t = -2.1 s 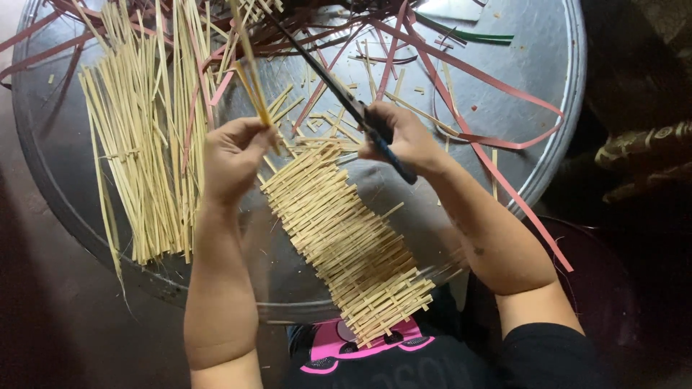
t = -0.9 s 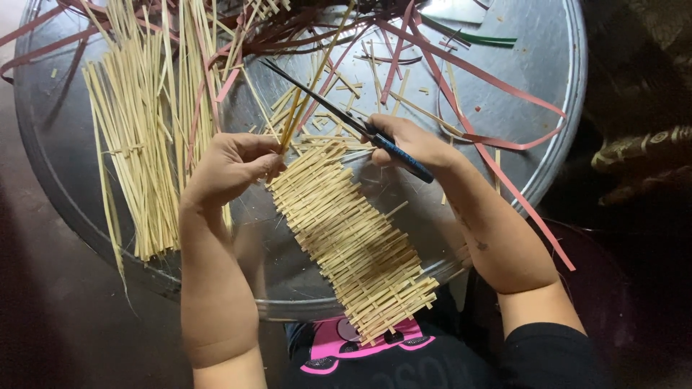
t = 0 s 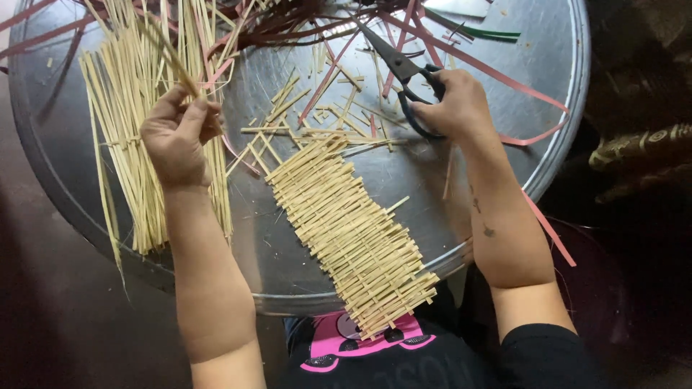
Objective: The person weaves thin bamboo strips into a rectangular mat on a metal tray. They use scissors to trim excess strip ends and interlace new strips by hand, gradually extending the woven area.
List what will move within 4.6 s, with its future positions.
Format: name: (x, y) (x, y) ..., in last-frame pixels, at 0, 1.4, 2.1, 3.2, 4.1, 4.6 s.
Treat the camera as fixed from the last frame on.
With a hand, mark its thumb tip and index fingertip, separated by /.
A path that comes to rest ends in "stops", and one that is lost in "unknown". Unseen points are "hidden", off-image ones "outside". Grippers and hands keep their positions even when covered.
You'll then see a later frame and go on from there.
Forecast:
black-handled scissors: (407, 73) (424, 69) stops
woven bamboo mat: (350, 238) (357, 236) (362, 246) (363, 248) (334, 225) (346, 202)
small bunch of bamboo strips: (178, 67) (406, 105) (441, 111) (430, 106) stops
left hand: (202, 98)/(206, 89) (317, 148)/(312, 138) (326, 157)/(317, 164) (292, 142)/(282, 145) (277, 122)/(242, 84) (289, 133)/(284, 113)
right hand: (404, 104)/(424, 87) (381, 100)/(384, 102) (408, 96)/(424, 106) (350, 145)/(351, 142) (362, 144)/(357, 126) (395, 82)/(390, 78)

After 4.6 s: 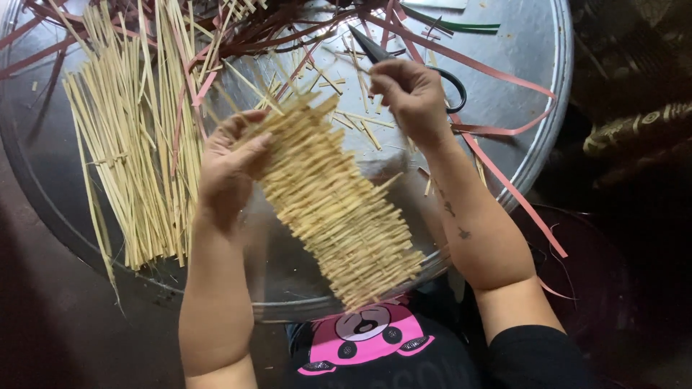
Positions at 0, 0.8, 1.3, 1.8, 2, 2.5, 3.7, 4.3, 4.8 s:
woven bamboo mat: (331, 205) (326, 224) (342, 243) (337, 250) stops
short bamboo strip: hidden hidden hidden (400, 99) (393, 102) (337, 162) hidden hidden hidden
left hand: (269, 141)/(263, 121) (276, 147)/(277, 132) (309, 157)/(311, 147) (301, 160)/(303, 151) (298, 162)/(298, 150) (297, 164)/(301, 153) (302, 172)/(303, 155) (301, 174)/(303, 157) (297, 172)/(301, 162)
right hand: (373, 82)/(367, 79) (390, 100)/(415, 104) (397, 102)/(404, 87) (396, 93)/(391, 87) (384, 95)/(382, 94) (344, 134)/(342, 135) (381, 129)/(380, 112) (387, 126)/(380, 114) (391, 74)/(397, 71)

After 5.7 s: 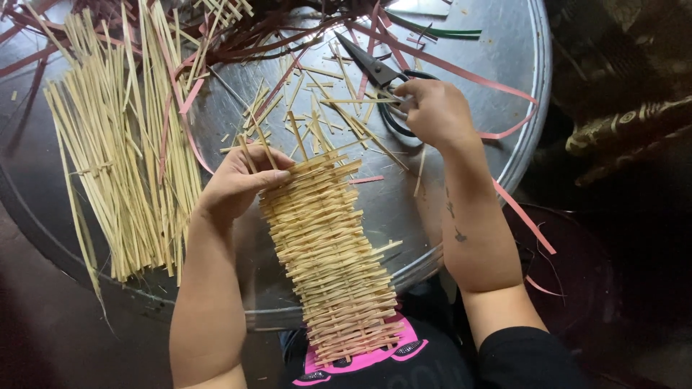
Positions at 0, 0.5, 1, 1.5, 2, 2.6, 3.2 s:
thin bamboo strip: (360, 100) (348, 104) (298, 113) (298, 131) (311, 132) (309, 135) (303, 150)
left hand: (288, 179)/(289, 162) (288, 178)/(288, 168) (288, 180)/(290, 163) (290, 179)/(291, 162) (295, 175)/(275, 114) (272, 156)/(268, 109) (248, 133)/(300, 143)
right hand: (410, 105)/(396, 93) (363, 98)/(356, 93) (339, 130)/(332, 123) (340, 137)/(333, 130) (353, 134)/(347, 127) (353, 136)/(343, 129) (346, 144)/(340, 143)

